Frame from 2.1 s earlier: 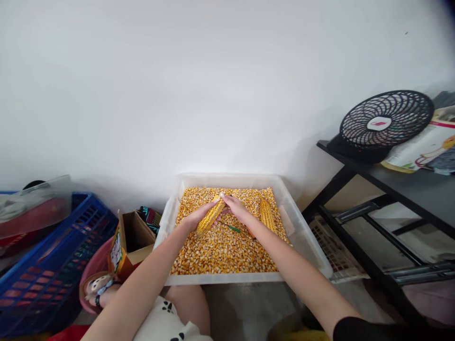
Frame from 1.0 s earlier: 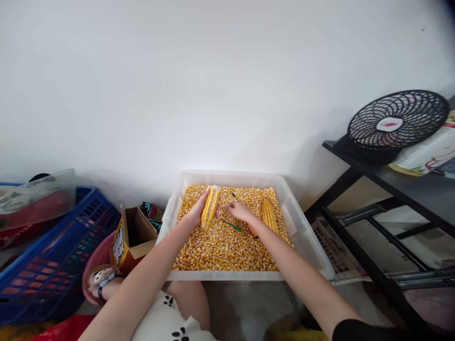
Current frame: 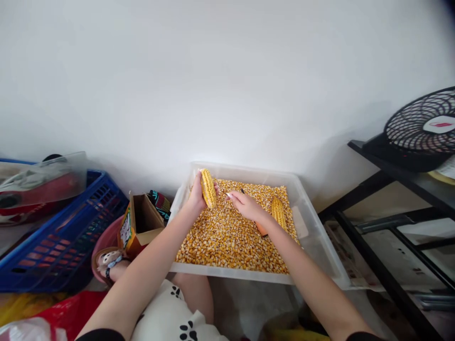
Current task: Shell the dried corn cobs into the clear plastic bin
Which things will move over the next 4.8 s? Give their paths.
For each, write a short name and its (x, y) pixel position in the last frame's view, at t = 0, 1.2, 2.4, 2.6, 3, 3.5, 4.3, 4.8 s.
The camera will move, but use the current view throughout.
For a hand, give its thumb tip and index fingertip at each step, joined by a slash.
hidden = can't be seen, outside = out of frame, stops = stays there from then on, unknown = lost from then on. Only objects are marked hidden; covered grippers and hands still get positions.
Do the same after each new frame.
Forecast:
dried corn cob: (208, 189) (218, 191) (224, 196) (216, 194) (215, 193) (229, 199) (210, 193) (208, 192)
small green-handled tool: (229, 195) (225, 213) (228, 218) (229, 212) (229, 210) (226, 220) (225, 210) (218, 209)
left hand: (199, 171)/(214, 178) (230, 181)/(226, 182) (233, 189)/(230, 191) (221, 180)/(222, 185) (219, 179)/(220, 183) (238, 199)/(233, 199) (211, 178)/(213, 180) (208, 178)/(207, 181)
right hand: (230, 197)/(226, 201) (225, 215)/(230, 224) (225, 222)/(229, 228) (224, 215)/(225, 220) (224, 212)/(228, 220) (220, 225)/(224, 231) (221, 211)/(219, 215) (219, 212)/(219, 216)

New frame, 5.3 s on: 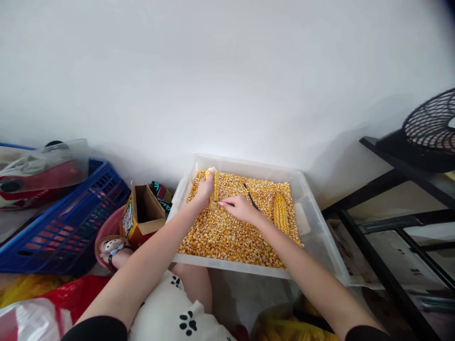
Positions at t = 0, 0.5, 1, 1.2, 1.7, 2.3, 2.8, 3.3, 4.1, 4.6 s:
dried corn cob: (213, 187) (214, 188) (229, 191) (230, 191) (222, 189) (227, 188) (213, 187) stops
small green-handled tool: (226, 204) (227, 206) (227, 211) (227, 211) (226, 210) (226, 214) (228, 207) (227, 209) (227, 211) (227, 206)
left hand: (214, 170)/(219, 178) (218, 172)/(220, 179) (238, 189)/(232, 191) (238, 191)/(233, 191) (230, 180)/(227, 184) (235, 186)/(231, 188) (210, 169)/(221, 179) (218, 172)/(223, 181) (218, 172)/(221, 178) (217, 171)/(219, 177)
right hand: (221, 206)/(221, 213) (222, 207)/(227, 214) (223, 216)/(227, 221) (223, 216)/(227, 221) (222, 213)/(224, 219) (223, 219)/(226, 225) (224, 210)/(227, 217) (222, 213)/(228, 220) (222, 215)/(224, 221) (223, 209)/(227, 217)

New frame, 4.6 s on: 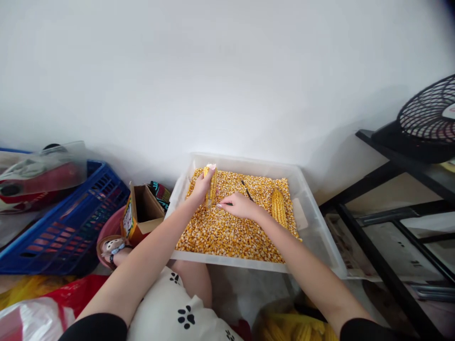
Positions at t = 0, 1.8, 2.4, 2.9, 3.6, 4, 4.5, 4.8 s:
small green-handled tool: (225, 204) (225, 203) (223, 207) (222, 209) (224, 204) (222, 207) (222, 208) (216, 225)
left hand: (214, 169)/(216, 175) (210, 168)/(216, 177) (218, 173)/(217, 174) (226, 180)/(221, 179) (217, 173)/(215, 173) (216, 173)/(215, 174) (222, 176)/(219, 175) (223, 176)/(218, 174)
right hand: (221, 206)/(224, 214) (220, 205)/(222, 212) (218, 208)/(222, 216) (220, 211)/(223, 218) (220, 208)/(222, 214) (218, 209)/(220, 215) (218, 210)/(217, 214) (217, 226)/(217, 231)

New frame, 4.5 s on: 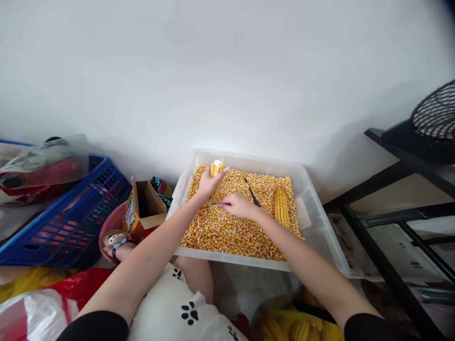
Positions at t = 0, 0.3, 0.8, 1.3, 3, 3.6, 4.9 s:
small green-handled tool: (225, 205) (218, 222) (226, 200) (225, 204) (223, 204) (226, 204) (227, 202)
left hand: (226, 172)/(222, 172) (226, 172)/(222, 171) (213, 164)/(212, 165) (218, 168)/(217, 169) unknown
right hand: (221, 207)/(219, 211) (220, 222)/(219, 228) (222, 202)/(222, 207) (221, 206)/(223, 213) (219, 207)/(219, 212) (221, 206)/(223, 212) (223, 204)/(225, 210)

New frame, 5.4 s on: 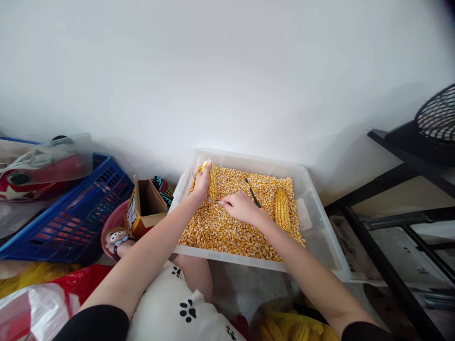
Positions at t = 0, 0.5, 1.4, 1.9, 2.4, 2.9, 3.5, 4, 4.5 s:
dried corn cob: (210, 182) (210, 182) (227, 185) (212, 182) (213, 183) (219, 187) (210, 181) stops
left hand: (210, 164)/(216, 170) (210, 165)/(215, 171) (237, 184)/(232, 186) (215, 167)/(216, 172) (214, 166)/(216, 171) (225, 173)/(223, 179) (208, 163)/(216, 170) stops
right hand: (222, 203)/(225, 212) (222, 203)/(224, 211) (222, 213)/(224, 219) (223, 204)/(225, 210) (222, 206)/(225, 213) (221, 215)/(223, 221) (223, 199)/(220, 203) (223, 200)/(223, 206) (222, 202)/(223, 209)

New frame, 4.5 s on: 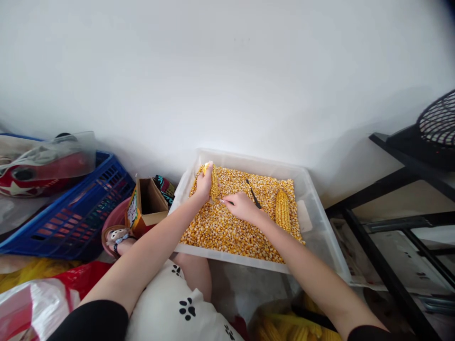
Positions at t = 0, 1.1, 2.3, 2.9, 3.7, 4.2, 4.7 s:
dried corn cob: (213, 182) (216, 182) (215, 183) (228, 187) (215, 184) (221, 183) (211, 180)
small green-handled tool: (226, 202) (228, 203) (227, 202) (226, 210) (226, 205) (221, 222) (229, 201)
left hand: (212, 166)/(216, 170) (220, 168)/(221, 173) (217, 167)/(219, 172) (238, 186)/(230, 188) (218, 168)/(219, 174) (225, 170)/(224, 175) (209, 162)/(215, 167)
right hand: (223, 202)/(224, 209) (223, 204)/(227, 212) (222, 205)/(226, 212) (222, 216)/(225, 222) (222, 207)/(225, 213) (220, 226)/(223, 231) (223, 203)/(224, 209)

